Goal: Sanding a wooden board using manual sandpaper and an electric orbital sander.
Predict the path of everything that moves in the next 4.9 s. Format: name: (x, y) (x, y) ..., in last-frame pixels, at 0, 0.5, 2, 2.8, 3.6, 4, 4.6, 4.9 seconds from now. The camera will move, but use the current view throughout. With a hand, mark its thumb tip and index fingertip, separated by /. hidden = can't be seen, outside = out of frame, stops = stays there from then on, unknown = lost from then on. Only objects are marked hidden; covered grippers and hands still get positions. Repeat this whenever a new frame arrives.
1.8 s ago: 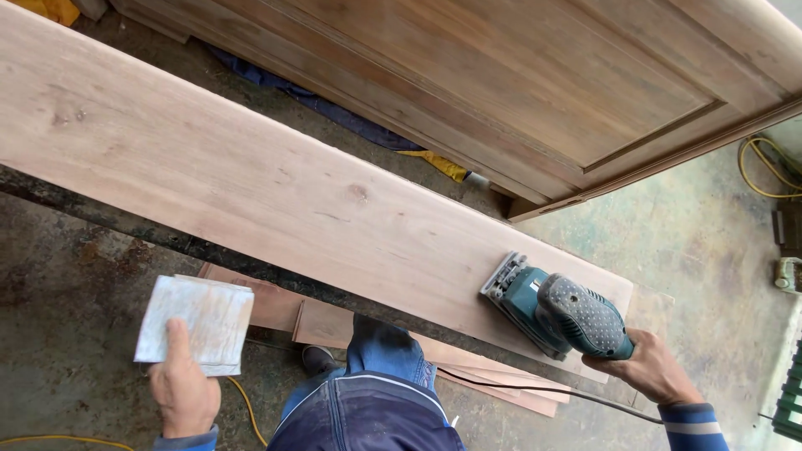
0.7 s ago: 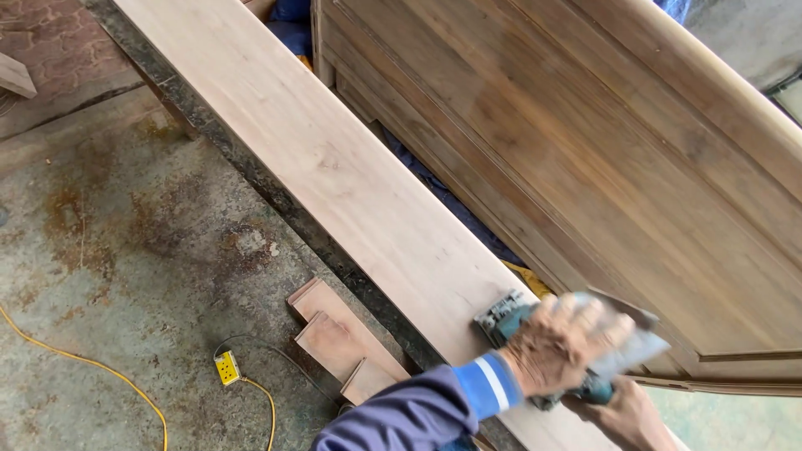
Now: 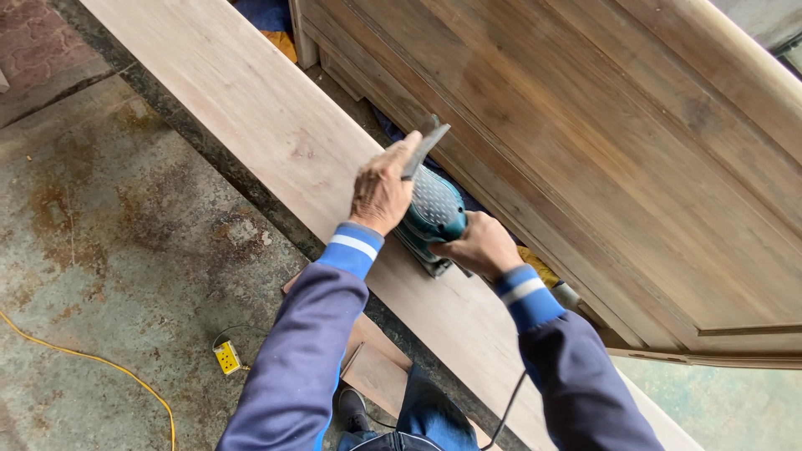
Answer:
teal electric orbital sander: (424, 213) (439, 221) (434, 253) (565, 429) outside outside outside (644, 423)
folded sheet of sandpaper: (424, 148) (442, 155) (449, 199) (601, 429) outside outside outside (674, 405)
left hand: (410, 165)/(415, 131) (425, 176)/(430, 140) (437, 203)/(434, 191) (580, 417)/(588, 409) outside outside outside (656, 402)/(661, 392)
right hand: (431, 249)/(444, 238) (445, 258)/(457, 246) (441, 286)/(453, 273) outside outside outside outside outside/(665, 432)

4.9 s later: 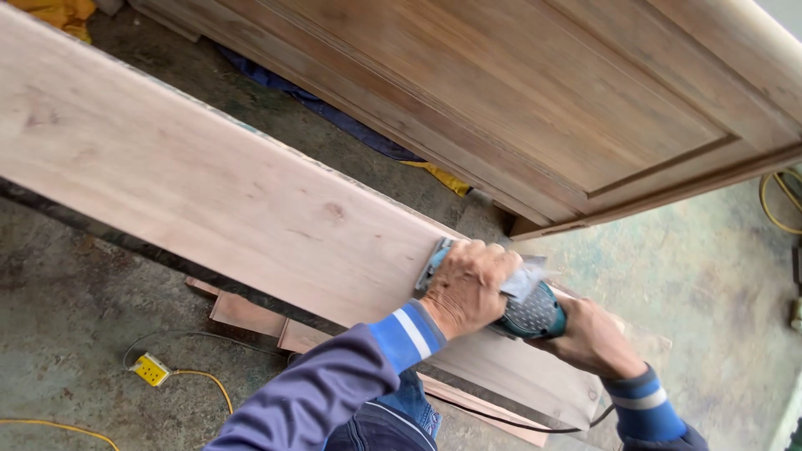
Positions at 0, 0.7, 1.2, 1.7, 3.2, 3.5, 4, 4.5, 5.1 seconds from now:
teal electric orbital sander: (508, 301) (532, 331) (629, 401) (537, 378) (352, 307) (470, 324) (368, 262) (298, 193) (500, 283)
folded sheet of sandpaper: (523, 276) (550, 287) (672, 382) (580, 343) (367, 265) (497, 319) (380, 221) (296, 123) (534, 255)
left hand: (508, 279)/(510, 267) (522, 290)/(536, 275) (653, 370)/(657, 364) (561, 341)/(564, 337) (357, 260)/(352, 264) (475, 308)/(474, 303) (377, 219)/(360, 218) (277, 127)/(270, 122) (514, 244)/(509, 249)
right hand: (524, 337)/(534, 300) (546, 374)/(556, 359) (628, 450)/(645, 450) (539, 430)/(555, 415) (384, 344)/(404, 332) (511, 361)/(522, 334) (400, 299)/(417, 282) (325, 231)/(339, 210) (528, 322)/(545, 314)

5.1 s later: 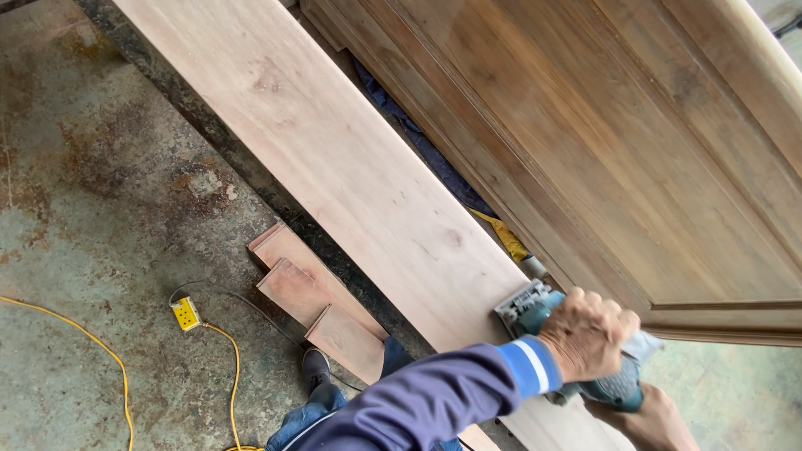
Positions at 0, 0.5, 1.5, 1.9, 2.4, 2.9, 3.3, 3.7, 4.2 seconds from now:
teal electric orbital sander: (579, 357) (539, 307) (622, 420) outside outside (574, 409) outside outside outside
folded sheet of sandpaper: (637, 343) (584, 280) (661, 405) outside outside (612, 398) (668, 442) outside outside
left hand: (618, 327)/(610, 329) (573, 268)/(565, 268) (649, 391)/(654, 390) outside outside (600, 388)/(610, 384) (646, 420)/(660, 424) outside outside
right hand: (589, 404)/(605, 404) (545, 345)/(563, 334) outside outside outside outside/(589, 449) outside outside outside

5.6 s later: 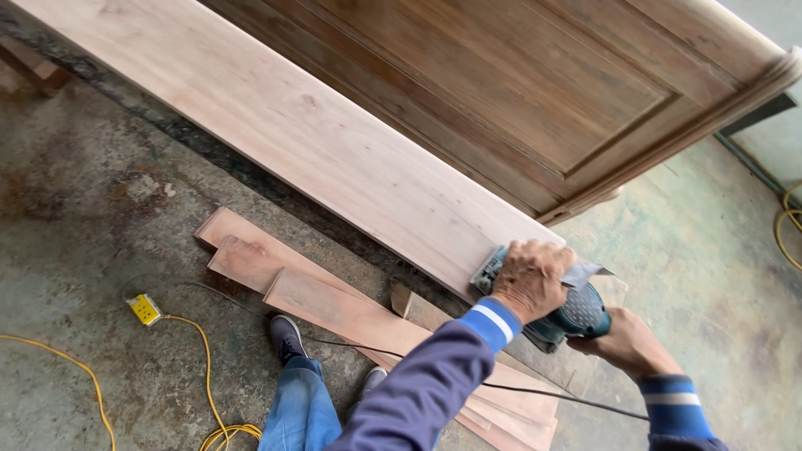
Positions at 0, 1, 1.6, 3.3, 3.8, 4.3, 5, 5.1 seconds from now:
teal electric orbital sander: (551, 303) (339, 182) (504, 245) (517, 256) stops
folded sheet of sandpaper: (581, 273) (340, 141) (522, 208) (543, 220) (538, 217) (539, 227) (547, 216) (551, 220)
left hand: (559, 270)/(564, 255) (336, 137)/(337, 132) (519, 202)/(519, 197) (535, 213)/(532, 212) (530, 211)/(528, 209) (530, 222)/(530, 217) (535, 214)/(534, 211) (539, 218)/(537, 214)
right hand: (571, 342)/(584, 336) (377, 224)/(380, 213) (518, 284)/(529, 276) unknown

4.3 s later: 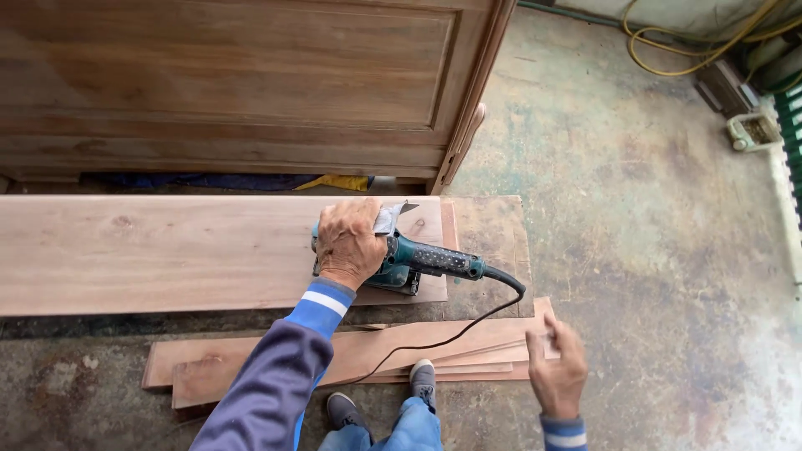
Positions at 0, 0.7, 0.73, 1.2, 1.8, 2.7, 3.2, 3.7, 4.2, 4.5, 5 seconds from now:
teal electric orbital sander: (391, 257) (391, 250) (396, 249) (420, 245) (308, 268) (384, 219) (325, 207) (433, 191) (377, 249) (282, 268) (73, 291)
folded sheet of sandpaper: (390, 217) (392, 202) (398, 204) (433, 212) (302, 223) (391, 176) (323, 157) (453, 149) (384, 207) (277, 228) (55, 239)
left hand: (379, 218)/(377, 213) (381, 207)/(378, 204) (386, 208)/(383, 205) (414, 214)/(413, 209) (288, 231)/(283, 216) (372, 176)/(372, 175) (305, 160)/(305, 156) (431, 145)/(434, 143) (367, 209)/(367, 204) (265, 230)/(264, 226) (43, 237)/(41, 230)
right hand: (521, 342)/(536, 325) (434, 272)/(432, 249) (441, 272)/(440, 249) (468, 271)/(476, 252) (359, 283)/(363, 261) (429, 242)/(435, 226) (371, 227)/(374, 211) (479, 222)/(489, 210) (422, 274)/(435, 259) (329, 297)/(345, 283) (124, 316)/(146, 294)

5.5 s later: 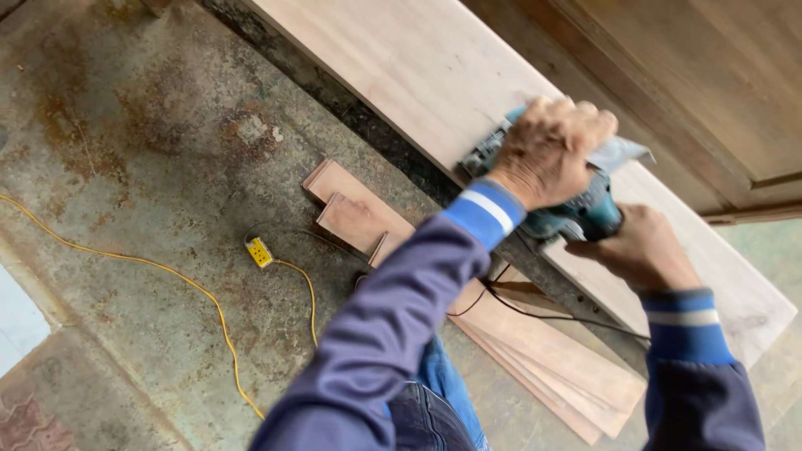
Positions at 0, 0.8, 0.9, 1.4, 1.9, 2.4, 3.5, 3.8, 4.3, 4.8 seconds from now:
teal electric orbital sander: (558, 190) (522, 160) (485, 140) (309, 22) (398, 81) (604, 247) (557, 122) (447, 18) (546, 73) (717, 264)
folded sheet of sandpaper: (615, 153) (581, 125) (532, 100) outside (430, 26) (693, 243) (620, 74) outside (601, 10) outside
left hand: (606, 141)/(594, 136) (567, 111)/(559, 109) (521, 86)/(512, 85) outside (431, 12)/(420, 17) (676, 223)/(664, 223) (615, 61)/(598, 65) outside outside outside
right hand: (571, 248)/(593, 239) (540, 223)/(565, 219) (503, 201)/(524, 194) (337, 83)/(365, 71) (405, 143)/(432, 133) (599, 315)/(619, 315) (572, 192)/(594, 181) (467, 84)/(492, 66) (558, 134)/(572, 118) (705, 336)/(733, 340)

